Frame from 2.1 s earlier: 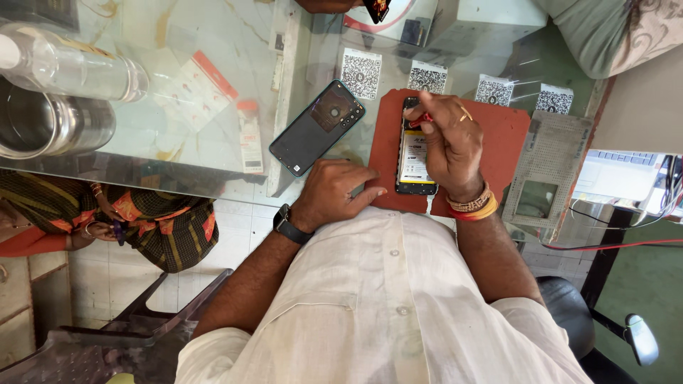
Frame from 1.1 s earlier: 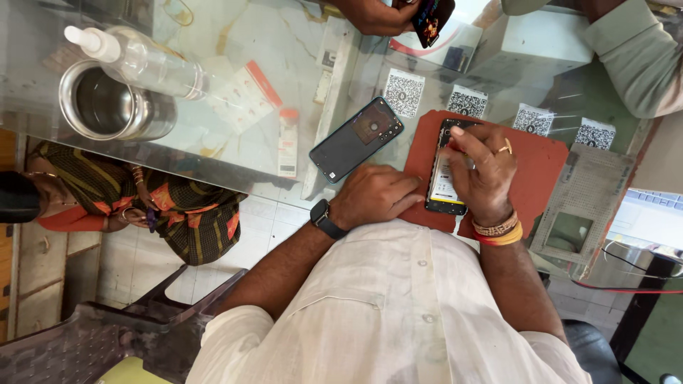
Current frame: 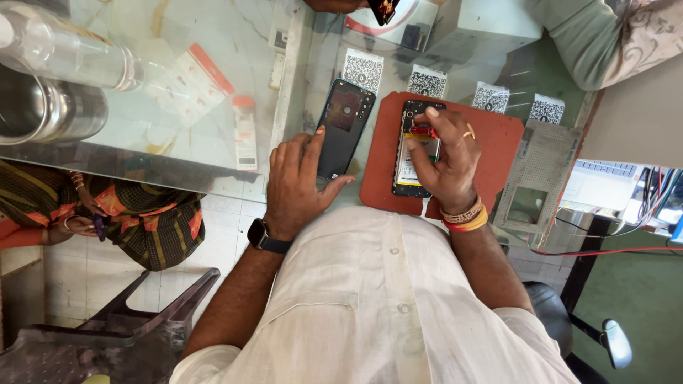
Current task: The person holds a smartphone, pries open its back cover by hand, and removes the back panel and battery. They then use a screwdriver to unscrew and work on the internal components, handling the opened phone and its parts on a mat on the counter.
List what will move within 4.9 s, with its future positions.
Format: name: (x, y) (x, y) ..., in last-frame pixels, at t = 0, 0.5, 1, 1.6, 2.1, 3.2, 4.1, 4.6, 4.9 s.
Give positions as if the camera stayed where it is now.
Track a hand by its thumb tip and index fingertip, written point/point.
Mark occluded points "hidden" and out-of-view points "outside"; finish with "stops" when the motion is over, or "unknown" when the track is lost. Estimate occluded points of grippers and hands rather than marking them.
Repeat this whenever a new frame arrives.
red precision screwdriver: (424, 131) (453, 126) (450, 131) (437, 129) (436, 128) (435, 125) (473, 128) (465, 130) (457, 135)
left hand: (351, 179)/(320, 129) (357, 166)/(348, 149) (399, 199)/(403, 179) (399, 197)/(399, 181) (330, 148)/(327, 132) (290, 133)/(276, 112) stops
right hand: (419, 134)/(433, 107) (444, 130)/(477, 101) (441, 131)/(469, 106) (430, 131)/(444, 113) (432, 130)/(438, 112) (432, 128)/(442, 103) (463, 131)/(500, 102) (456, 132)/(488, 104) (445, 133)/(474, 117)

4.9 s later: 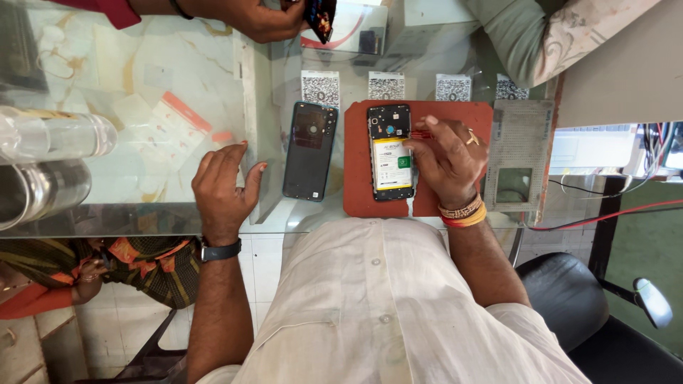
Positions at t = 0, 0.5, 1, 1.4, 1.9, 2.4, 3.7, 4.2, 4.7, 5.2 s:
red precision screwdriver: (420, 134) (423, 126) (423, 125) (432, 116) (423, 128) (423, 127) (372, 139) (466, 119) (448, 122) (444, 122)
left hand: (262, 161)/(244, 145) (273, 159)/(249, 141) (279, 167)/(259, 143) (290, 179)/(277, 147) (282, 184)/(261, 148) (284, 181)/(262, 148) (323, 169)/(317, 158) (280, 159)/(268, 137) stops
right hand: (411, 134)/(431, 115) (434, 118)/(428, 105) (417, 121)/(430, 104) (442, 117)/(433, 109) (423, 127)/(427, 102) (418, 128)/(427, 105) (370, 145)/(383, 117) (458, 120)/(500, 92) (441, 126)/(472, 94) (432, 126)/(462, 94)

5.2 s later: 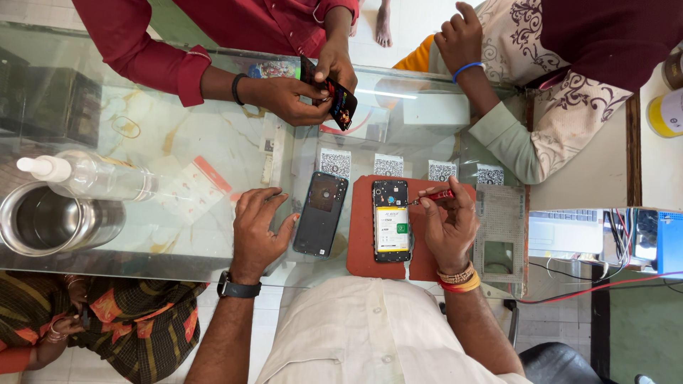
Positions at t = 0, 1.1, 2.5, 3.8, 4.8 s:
red precision screwdriver: (435, 196) (432, 199) (417, 199) (419, 201) (435, 204)
left hand: (292, 216)/(285, 197) (293, 217)/(285, 197) (294, 217)/(286, 197) (318, 232)/(310, 207) (374, 226)/(374, 214)
right hand: (426, 199)/(450, 175) (427, 200)/(448, 178) (430, 197)/(422, 180) (408, 204)/(422, 183) (426, 206)/(454, 184)

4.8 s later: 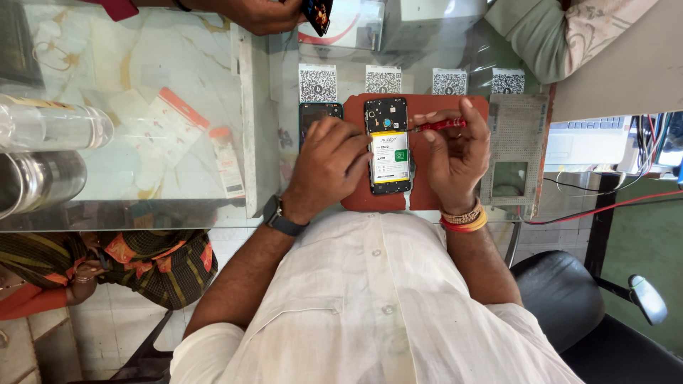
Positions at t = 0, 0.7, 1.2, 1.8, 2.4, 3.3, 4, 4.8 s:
red precision screwdriver: (440, 125) (409, 123) (404, 128) (394, 124) (390, 125) (371, 128) (377, 125) (393, 121)
left hand: (369, 157)/(368, 142) (343, 168)/(341, 159) (352, 164)/(349, 154) (340, 169)/(334, 152) (349, 171)/(345, 153) (368, 183)/(381, 164) (369, 182)/(381, 167) (357, 151)/(352, 149)
right hand: (429, 128)/(463, 99) (405, 126)/(422, 97) (397, 134)/(420, 99) (386, 129)/(403, 100) (385, 129)/(397, 102) (382, 134)/(371, 122) (374, 131)/(375, 110) (389, 122)/(400, 101)

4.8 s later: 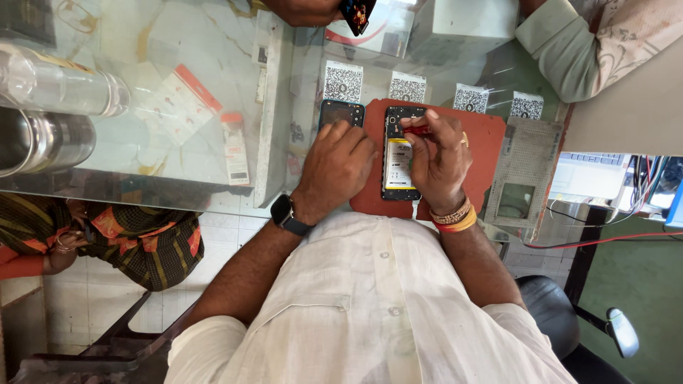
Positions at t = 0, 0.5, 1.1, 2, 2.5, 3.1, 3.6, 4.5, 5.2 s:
red precision screwdriver: (416, 129) (435, 133) (410, 119) (396, 116) (396, 115) (391, 116) (393, 114) (420, 126) (434, 119)
left hand: (374, 155)/(370, 151) (374, 150)/(372, 149) (367, 177)/(366, 166) (314, 152)/(309, 127) (379, 195)/(386, 172) (384, 187)/(388, 173) (385, 182)/(385, 173) (365, 157)/(362, 152) (385, 120)/(385, 116)
right hand: (411, 130)/(428, 111) (424, 137)/(461, 111) (404, 120)/(419, 97) (401, 117)/(392, 102) (398, 115)/(395, 101) (403, 114)/(388, 100) (393, 117)/(390, 94) (418, 130)/(442, 104) (424, 116)/(458, 91)

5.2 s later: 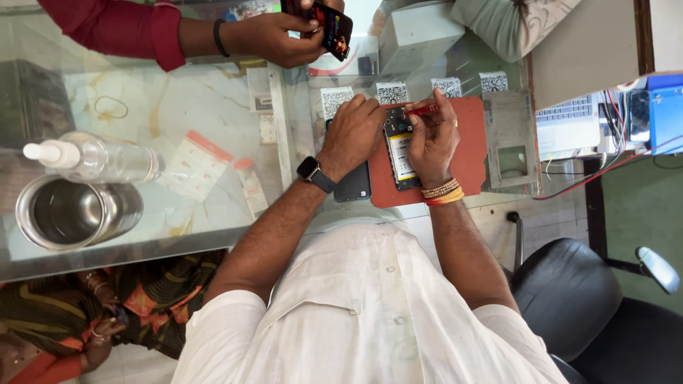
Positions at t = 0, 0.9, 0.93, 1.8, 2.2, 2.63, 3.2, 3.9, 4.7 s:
red precision screwdriver: (423, 110) (408, 106) (408, 105) (410, 107) (403, 114) (413, 111) (408, 110) (408, 107) (424, 104)
left hand: (381, 124)/(381, 121) (384, 127)/(382, 126) (383, 128)/(382, 127) (352, 168)/(350, 159) (376, 164)/(370, 153) (395, 176)/(395, 173) stops
right hand: (413, 111)/(436, 81) (402, 110)/(413, 89) (403, 110)/(413, 89) (409, 110)/(410, 87) (398, 116)/(403, 97) (415, 110)/(408, 87) (412, 108)/(411, 82) (394, 115)/(409, 85) (417, 113)/(436, 80)

